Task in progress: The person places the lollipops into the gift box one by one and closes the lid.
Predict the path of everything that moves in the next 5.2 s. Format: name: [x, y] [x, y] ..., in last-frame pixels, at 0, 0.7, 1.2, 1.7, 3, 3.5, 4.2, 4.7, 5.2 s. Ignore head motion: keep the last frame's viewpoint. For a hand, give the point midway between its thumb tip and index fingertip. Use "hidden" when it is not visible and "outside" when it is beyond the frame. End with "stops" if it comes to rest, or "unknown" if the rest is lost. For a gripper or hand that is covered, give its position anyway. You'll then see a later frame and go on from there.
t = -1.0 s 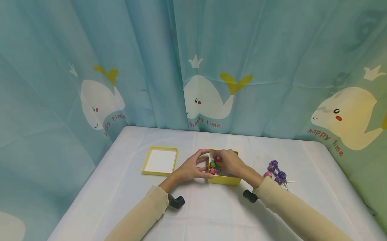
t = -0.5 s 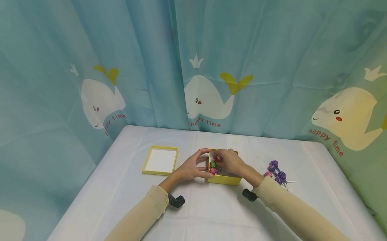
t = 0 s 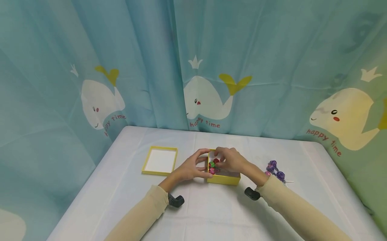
purple lollipop: hidden hidden [265, 180] [265, 180] [266, 179] [266, 179] [266, 176] [264, 168] [259, 154]
right hand: [215, 162] [218, 160] [228, 158] [241, 161] [264, 183] [264, 182] [264, 180] [263, 171] [259, 157]

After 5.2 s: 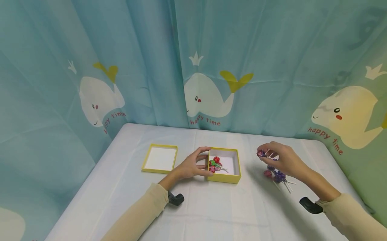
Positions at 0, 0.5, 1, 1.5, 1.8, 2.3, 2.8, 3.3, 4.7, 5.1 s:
purple lollipop: [261, 153] [254, 144] [251, 143] [235, 145] [227, 147] [219, 158] [215, 165] [215, 168] [218, 171] [218, 171]
right hand: [260, 156] [253, 147] [250, 146] [235, 148] [226, 151] [218, 160] [214, 169] [213, 171] [217, 168] [225, 162]

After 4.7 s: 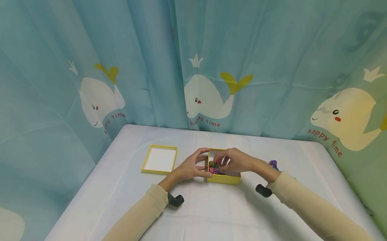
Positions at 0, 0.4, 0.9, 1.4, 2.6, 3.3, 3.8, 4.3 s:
pink lollipop: [266, 175] [266, 175] [266, 175] [266, 175] [266, 175] [266, 174] [266, 174] [267, 165]
right hand: [217, 169] [224, 163] [231, 160] [243, 157] [266, 176] [266, 177] [266, 176] [266, 168]

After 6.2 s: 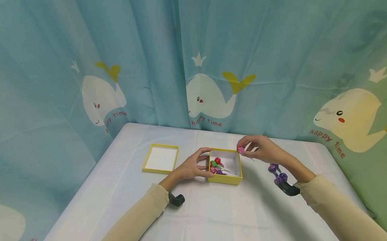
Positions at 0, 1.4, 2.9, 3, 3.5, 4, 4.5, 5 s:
pink lollipop: [240, 150] [216, 164] stops
right hand: [240, 152] [215, 166] [215, 166] [216, 165] [220, 161] [233, 161] [259, 166] [275, 170]

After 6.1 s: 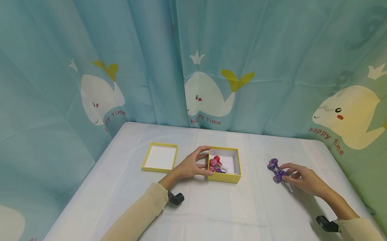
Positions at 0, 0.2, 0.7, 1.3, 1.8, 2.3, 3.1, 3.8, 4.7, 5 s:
dark blue-purple lollipop: [282, 173] [282, 174] [282, 174] [283, 169] [278, 158] [272, 150] [241, 145] [224, 151] [217, 158] [216, 159]
right hand: [282, 175] [281, 176] [282, 176] [284, 171] [279, 160] [273, 153] [242, 147] [224, 152] [216, 160] [215, 161]

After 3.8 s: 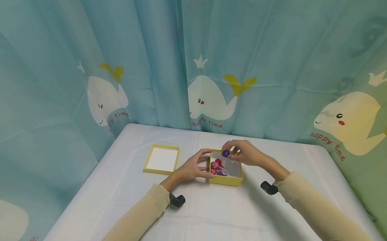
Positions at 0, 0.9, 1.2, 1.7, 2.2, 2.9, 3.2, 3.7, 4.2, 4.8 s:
dark blue-purple lollipop: [226, 153] [218, 161] stops
right hand: [225, 155] [218, 163] [217, 163] [217, 163] [220, 162] [230, 159] [238, 158] [257, 160] [272, 161] [274, 164]

